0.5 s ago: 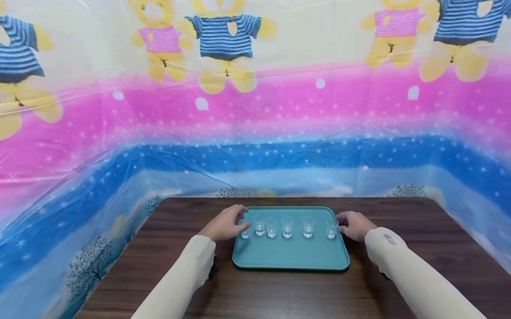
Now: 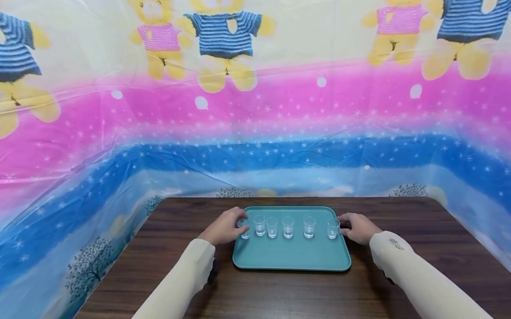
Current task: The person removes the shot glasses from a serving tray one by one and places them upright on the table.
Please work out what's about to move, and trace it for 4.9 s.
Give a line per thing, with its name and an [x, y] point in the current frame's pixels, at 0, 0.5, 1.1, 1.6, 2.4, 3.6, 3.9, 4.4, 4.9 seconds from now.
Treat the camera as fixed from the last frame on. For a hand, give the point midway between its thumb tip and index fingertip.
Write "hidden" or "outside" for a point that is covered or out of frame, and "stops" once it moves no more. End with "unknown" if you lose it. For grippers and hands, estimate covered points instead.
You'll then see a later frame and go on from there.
clear shot glass: [244, 229] [239, 213] [232, 207] stops
clear shot glass: [259, 228] [259, 228] [259, 228] [259, 228] [260, 226] [232, 215] stops
left hand: [246, 220] [240, 206] [232, 200] [236, 198] [255, 217] [229, 207] [226, 208] [227, 208] [237, 203]

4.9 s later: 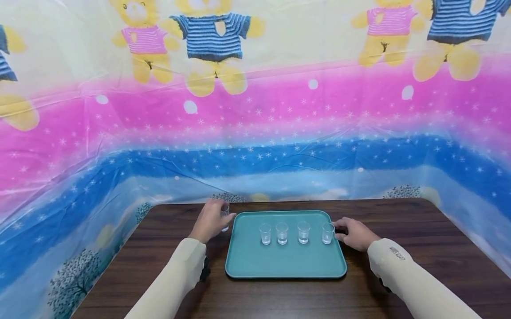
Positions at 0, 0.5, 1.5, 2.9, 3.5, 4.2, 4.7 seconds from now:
clear shot glass: [266, 234] [266, 234] [265, 233] [217, 232] stops
left hand: [229, 209] [249, 214] [262, 224] [214, 223] [217, 222] [238, 221] [265, 223]

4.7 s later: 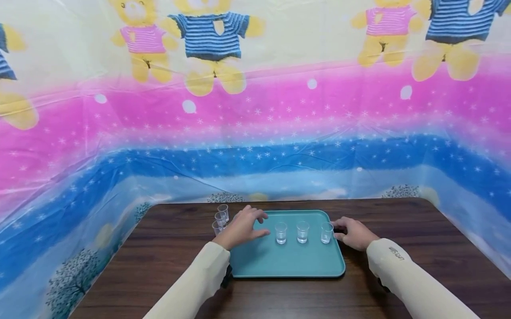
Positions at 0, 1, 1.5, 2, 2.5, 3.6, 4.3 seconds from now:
clear shot glass: [281, 234] [281, 235] [268, 229] [244, 228] [218, 234] [214, 240] [216, 239]
left hand: [264, 222] [277, 225] [264, 220] [242, 220] [217, 225] [212, 231] [239, 222]

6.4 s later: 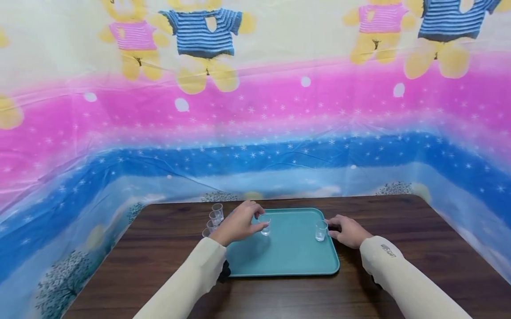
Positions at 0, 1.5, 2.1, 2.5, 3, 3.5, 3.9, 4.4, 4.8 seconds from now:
clear shot glass: [264, 225] [203, 246] stops
left hand: [261, 218] [199, 237] [202, 242] [203, 233] [240, 223] [269, 219] [288, 225] [312, 223] [316, 223]

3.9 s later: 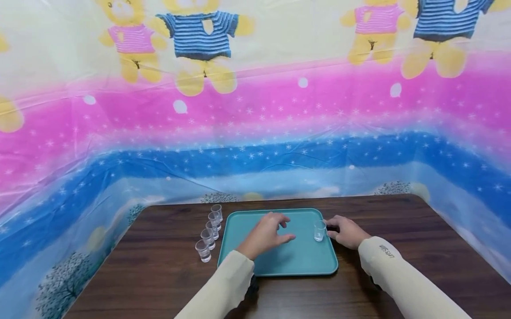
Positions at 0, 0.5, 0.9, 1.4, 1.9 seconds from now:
clear shot glass: [319, 231] [319, 231] [319, 231] [304, 228] [271, 229]
left hand: [287, 225] [310, 223] [314, 223] [304, 222] [270, 222]

